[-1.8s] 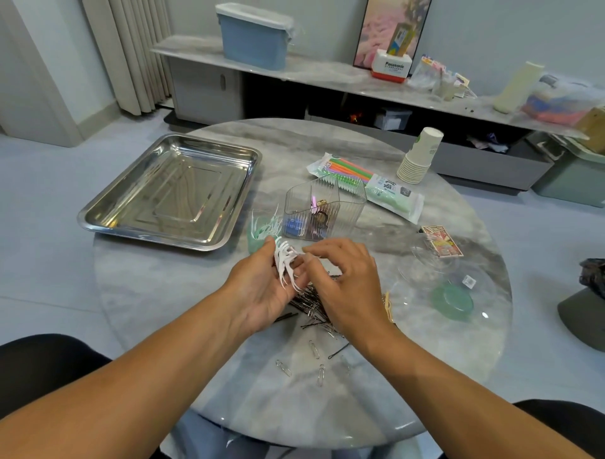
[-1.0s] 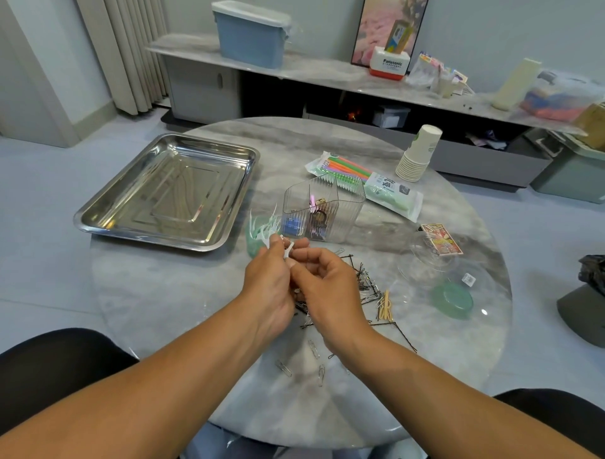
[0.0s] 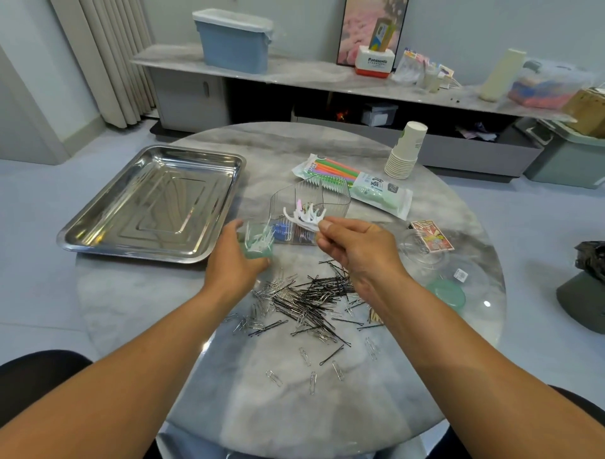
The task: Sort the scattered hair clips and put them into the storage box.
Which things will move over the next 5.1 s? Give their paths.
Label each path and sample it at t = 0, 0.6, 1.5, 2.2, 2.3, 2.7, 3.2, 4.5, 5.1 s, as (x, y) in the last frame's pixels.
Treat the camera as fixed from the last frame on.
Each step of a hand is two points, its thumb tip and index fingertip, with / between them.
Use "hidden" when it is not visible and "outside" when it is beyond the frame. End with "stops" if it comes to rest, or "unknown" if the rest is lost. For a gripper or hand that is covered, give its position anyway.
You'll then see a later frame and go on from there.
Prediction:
bunch of white floss picks: (305, 218) (293, 243) (293, 243) (297, 250) (294, 252) (328, 252) (345, 268) (338, 281) hidden
green floss pick jar: (256, 245) (282, 252) (289, 255) (296, 258) (294, 259) (327, 262) (346, 278) (343, 286) (358, 295)
green jar lid: (447, 295) (447, 295) (447, 295) (447, 295) (447, 295) (447, 295) (443, 293) (362, 271) (360, 285)
left hand: (272, 261)/(244, 219) (286, 269)/(283, 222) (308, 267)/(295, 225) (314, 273)/(302, 229) (314, 274)/(302, 229) (352, 273)/(342, 237) (373, 291)/(356, 259) (369, 306)/(356, 262) (374, 331)/(352, 221)
right hand: (320, 229)/(323, 225) (306, 250)/(310, 246) (300, 213)/(307, 197) (302, 232)/(301, 229) (298, 236)/(294, 236) (357, 232)/(349, 225) (447, 288)/(461, 269) (349, 271)/(355, 238) (340, 302)/(343, 258)

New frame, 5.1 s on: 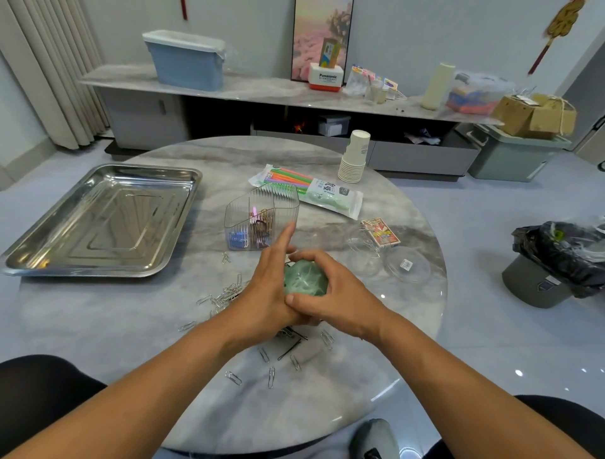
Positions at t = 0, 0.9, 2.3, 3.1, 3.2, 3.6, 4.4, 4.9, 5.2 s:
green floss pick jar: (302, 287) (292, 279) (201, 257) (187, 257) stops
green jar lid: (305, 278) (298, 264) (197, 240) (183, 239) stops
bunch of gold hairpins: hidden hidden hidden (332, 311) (333, 309) (307, 241) (266, 217) stops
pile of black hairpins and paper clips: (288, 337) (288, 337) (288, 337) (288, 337) (288, 337) (288, 337) (288, 337) (272, 301) (273, 302)
left hand: (319, 318)/(293, 220) (299, 295)/(294, 247) (212, 266)/(171, 223) (276, 278)/(265, 253) (285, 287)/(281, 262) (276, 277)/(268, 254) (254, 284)/(255, 267) (266, 293)/(263, 268) (270, 268)/(270, 250)
right hand: (287, 296)/(289, 255) (283, 265)/(291, 244) (286, 276)/(284, 255) (321, 300)/(332, 288) (322, 303)/(328, 289) (300, 233)/(303, 237) (286, 208)/(280, 215) (307, 284)/(305, 269) (292, 268)/(283, 254)

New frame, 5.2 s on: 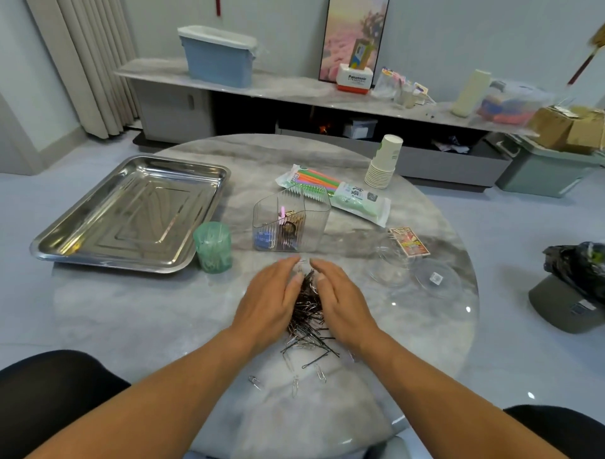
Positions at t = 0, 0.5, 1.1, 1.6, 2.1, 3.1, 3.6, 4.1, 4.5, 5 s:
pile of black hairpins and paper clips: (306, 310) (304, 322) (302, 343) (302, 342) (285, 336) (294, 337) stops
bunch of black hairpins: hidden hidden hidden hidden (303, 309) (302, 290) (293, 295) (300, 293) (299, 292) (287, 298)
left hand: (299, 273)/(299, 254) (297, 297)/(297, 263) (292, 359)/(290, 296) (286, 333)/(299, 309) (267, 293)/(280, 270) (290, 250)/(327, 274) (296, 250)/(322, 279) (312, 301)/(334, 276) (311, 302)/(319, 297) (297, 285)/(310, 282)
right hand: (320, 275)/(311, 259) (315, 296)/(297, 284) (332, 310)/(333, 289) (317, 318)/(311, 306) (306, 328)/(305, 307) (297, 287)/(301, 285) (309, 269)/(308, 271) (295, 285)/(296, 281) (316, 268)/(317, 267) (332, 268)/(330, 264)

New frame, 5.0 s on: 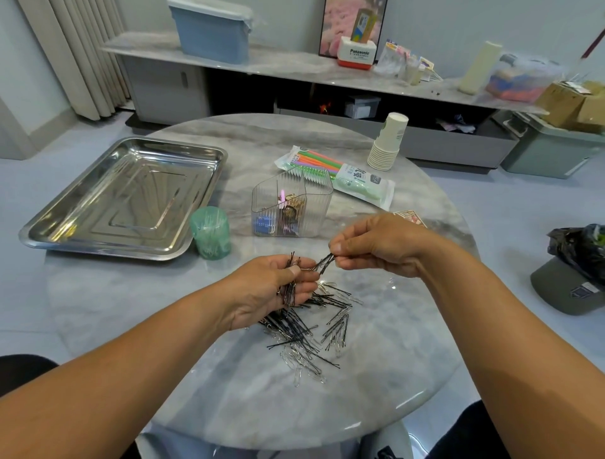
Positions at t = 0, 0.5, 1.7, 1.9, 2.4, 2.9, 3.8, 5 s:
bunch of black hairpins: (288, 285) (284, 251) (265, 260) (263, 254) (262, 258) (290, 270) (268, 265) (254, 264)
left hand: (299, 271)/(312, 268) (299, 258)/(308, 248) (277, 237)/(291, 245) (263, 221)/(288, 241) (261, 225)/(284, 245) (276, 226)/(312, 259) (264, 228)/(291, 252) (246, 230)/(273, 248)
right hand: (335, 254)/(333, 250) (331, 258)/(328, 253) (322, 291)/(328, 279) (315, 308)/(318, 293) (330, 293)/(339, 293) (306, 270)/(310, 270) (352, 304)/(353, 304) (323, 277)/(327, 278)

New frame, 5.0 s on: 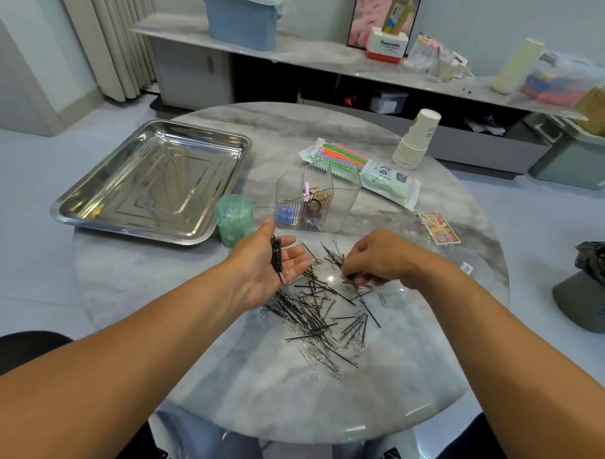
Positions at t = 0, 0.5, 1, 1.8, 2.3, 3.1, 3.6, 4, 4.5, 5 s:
bunch of black hairpins: (277, 256) (296, 269) (296, 265) (304, 270) (311, 264) (339, 173) (342, 189) hidden hidden hidden
clear divided storage box: (317, 200) (317, 200) (317, 200) (317, 200) (317, 200) (317, 200) (324, 208) (324, 212) (313, 199) (313, 199)
left hand: (271, 220)/(297, 241) (307, 240)/(317, 255) (305, 233)/(318, 247) (323, 248)/(329, 251) (322, 243)/(335, 248) (351, 171)/(361, 178) (341, 181)/(342, 186) (355, 164)/(359, 160) (314, 300)/(308, 266) (313, 287)/(312, 280)
right hand: (345, 273)/(349, 275) (328, 271)/(326, 274) (322, 263)/(318, 267) (315, 266)/(314, 266) (321, 231)/(313, 230) (372, 182)/(357, 183) (363, 204)/(349, 202) (352, 258)/(370, 254) (336, 285)/(346, 278) (315, 301)/(335, 286)

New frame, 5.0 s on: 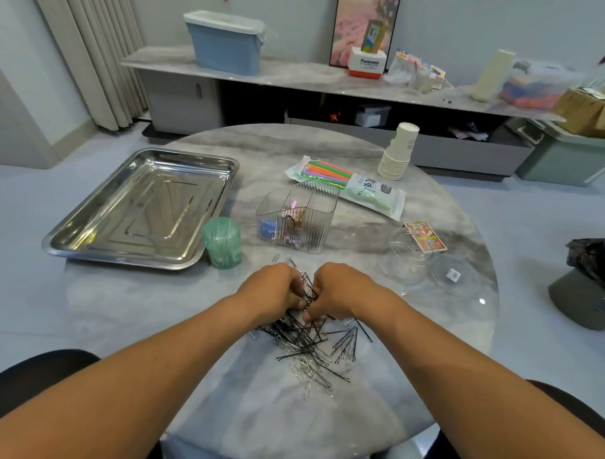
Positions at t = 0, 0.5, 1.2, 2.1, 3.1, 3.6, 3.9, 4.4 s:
bunch of black hairpins: (306, 298) (284, 254) (300, 269) (307, 252) (309, 253) (309, 255) (304, 255) (311, 267)
left hand: (303, 303)/(302, 297) (295, 255)/(298, 258) (303, 251)/(327, 258) (315, 249)/(327, 250) (306, 229)/(329, 248) (323, 256)/(328, 253) (321, 273)/(328, 260) (324, 272)/(325, 283)
right hand: (305, 317)/(323, 301) (330, 287)/(338, 287) (299, 289)/(307, 282) (330, 262)/(336, 269) (314, 252)/(319, 252) (318, 255)/(320, 255) (318, 253)/(323, 260) (317, 255)/(318, 261)

